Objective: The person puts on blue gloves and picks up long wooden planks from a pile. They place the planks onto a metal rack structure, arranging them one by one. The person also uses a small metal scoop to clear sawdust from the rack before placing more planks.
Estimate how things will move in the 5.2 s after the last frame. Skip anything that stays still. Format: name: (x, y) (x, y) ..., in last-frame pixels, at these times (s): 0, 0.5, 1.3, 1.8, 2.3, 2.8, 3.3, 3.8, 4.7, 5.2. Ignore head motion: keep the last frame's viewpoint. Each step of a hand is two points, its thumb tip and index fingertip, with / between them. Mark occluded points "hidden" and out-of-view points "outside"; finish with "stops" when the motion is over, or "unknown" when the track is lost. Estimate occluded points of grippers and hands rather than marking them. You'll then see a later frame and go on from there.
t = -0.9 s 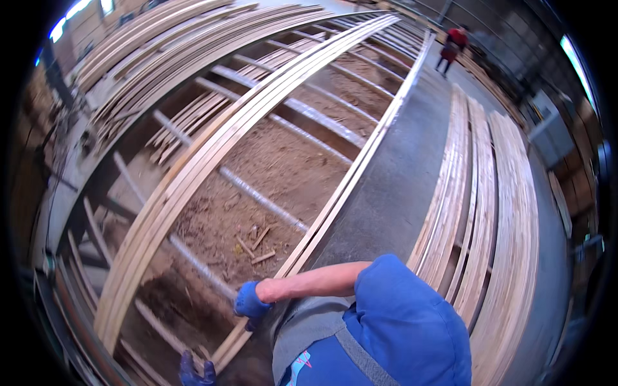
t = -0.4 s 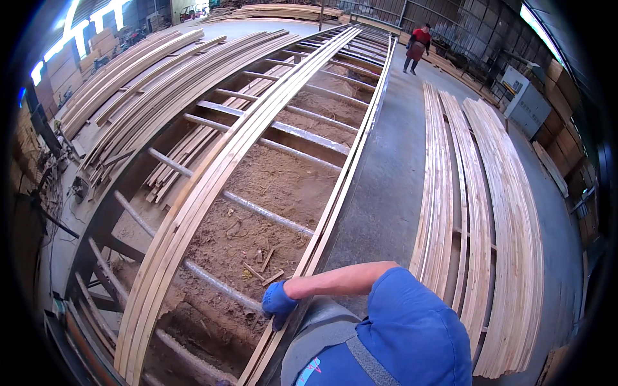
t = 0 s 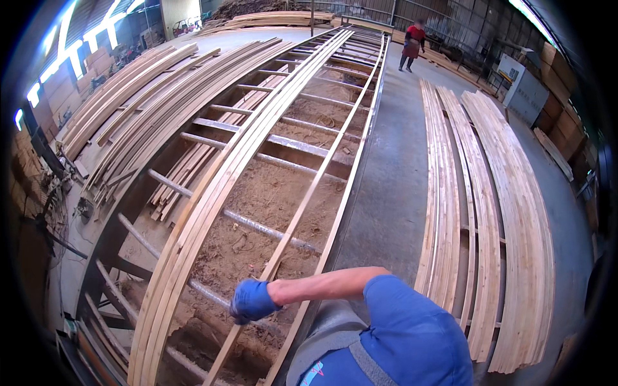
long wooden plank with reddish-brown face: (315, 183) (316, 163) (311, 158) (281, 139) (241, 138) (223, 150) (211, 161) (160, 197) stops
left hand: outside outside outside outside (130, 347)/(134, 350) (126, 329)/(129, 343) (127, 326)/(126, 330) (154, 383)/(155, 379) (279, 384)/(258, 385) outside
right hand: (242, 320)/(244, 308) (326, 161)/(310, 168) (313, 173)/(292, 181) (276, 154)/(276, 159) (223, 165)/(228, 174) (203, 170)/(203, 180) (176, 203)/(178, 211) (162, 246)/(168, 255) (305, 306)/(296, 297) (308, 301)/(301, 298)

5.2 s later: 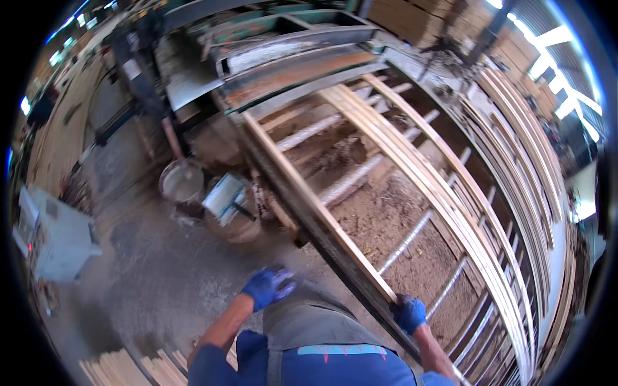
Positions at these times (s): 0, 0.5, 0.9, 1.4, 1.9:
long yellowish wooden plank: (425, 162) (425, 162) (425, 162) (472, 229) (474, 233)
left hand: (293, 287)/(291, 275) (274, 305)/(273, 298) (344, 263)/(358, 229) (312, 247)/(325, 238) (317, 251)/(328, 236)
right hand: (392, 306)/(395, 301) (387, 306)/(392, 299) (395, 294)/(398, 286) (453, 202)/(451, 202) (453, 205)/(452, 205)

